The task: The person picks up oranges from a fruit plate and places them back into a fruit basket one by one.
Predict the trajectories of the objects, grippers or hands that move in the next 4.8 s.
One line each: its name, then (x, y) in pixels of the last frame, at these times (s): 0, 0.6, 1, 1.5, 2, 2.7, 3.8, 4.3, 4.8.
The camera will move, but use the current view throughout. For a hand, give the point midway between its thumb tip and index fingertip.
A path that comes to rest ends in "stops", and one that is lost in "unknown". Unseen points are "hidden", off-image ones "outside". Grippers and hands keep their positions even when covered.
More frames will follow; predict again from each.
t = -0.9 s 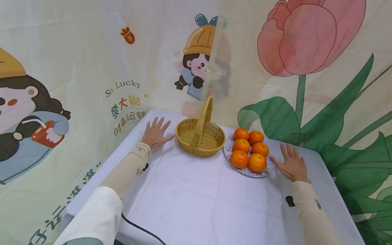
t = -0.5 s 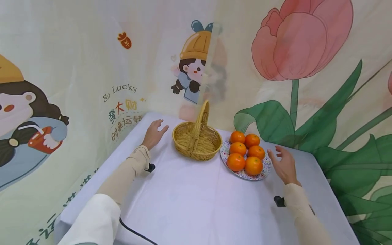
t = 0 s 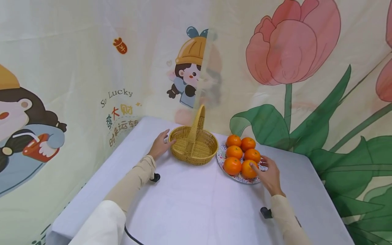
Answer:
orange: (249, 169) (249, 169) (250, 168) (254, 164) (233, 143) (208, 131) (185, 133) (185, 135) (184, 137)
right hand: (256, 161) (251, 166) (250, 167) (254, 163) (232, 142) (206, 130) (184, 132) (185, 134) (183, 136)

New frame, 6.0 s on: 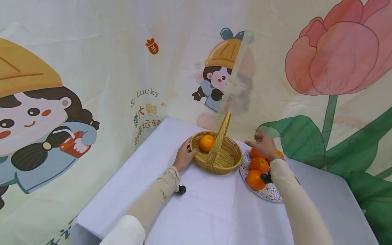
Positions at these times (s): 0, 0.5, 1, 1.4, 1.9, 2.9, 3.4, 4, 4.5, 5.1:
orange: (280, 172) (280, 172) (279, 171) (280, 170) (282, 170) (262, 145) (243, 141) (229, 146) (225, 147) (224, 147)
right hand: (250, 135) (281, 150) (281, 163) (279, 168) (280, 170) (259, 143) (238, 141) (225, 145) (220, 147) (220, 147)

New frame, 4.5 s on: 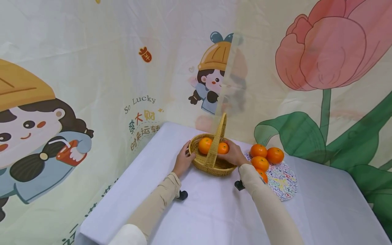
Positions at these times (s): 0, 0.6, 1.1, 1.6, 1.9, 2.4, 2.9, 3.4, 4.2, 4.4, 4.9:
orange: (263, 177) (263, 177) (263, 177) (263, 177) (263, 177) (263, 177) (263, 177) (259, 178) (256, 171) (251, 167) (239, 160)
right hand: (218, 149) (218, 149) (219, 149) (230, 139) (248, 139) (259, 155) (257, 167) (254, 174) (250, 169) (246, 165) (233, 159)

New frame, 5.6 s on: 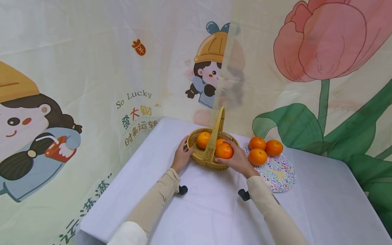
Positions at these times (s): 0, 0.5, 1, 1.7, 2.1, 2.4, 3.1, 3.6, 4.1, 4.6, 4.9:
right hand: (219, 150) (218, 150) (216, 150) (216, 153) (217, 152) (221, 150) (247, 150) (254, 154) (253, 158) (253, 158) (251, 154)

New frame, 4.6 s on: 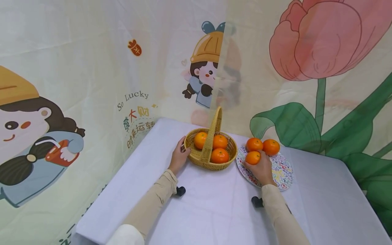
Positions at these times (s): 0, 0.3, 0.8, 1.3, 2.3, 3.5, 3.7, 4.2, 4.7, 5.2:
orange: (253, 158) (252, 155) (243, 145) (221, 141) (203, 141) (201, 148) (201, 148) (200, 151) stops
right hand: (250, 158) (249, 153) (239, 143) (217, 140) (201, 143) (199, 146) (199, 146) (198, 148) stops

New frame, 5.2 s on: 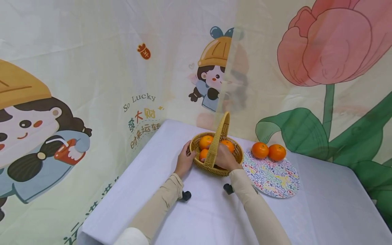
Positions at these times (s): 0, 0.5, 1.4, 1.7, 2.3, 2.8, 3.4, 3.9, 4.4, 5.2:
orange: (260, 150) (260, 150) (260, 150) (260, 150) (259, 150) (260, 151) (258, 150) (256, 145) (245, 140) (208, 139)
right hand: (204, 153) (217, 144) (257, 137) (258, 143) (258, 150) (259, 149) (259, 149) (256, 143) (244, 139) (208, 138)

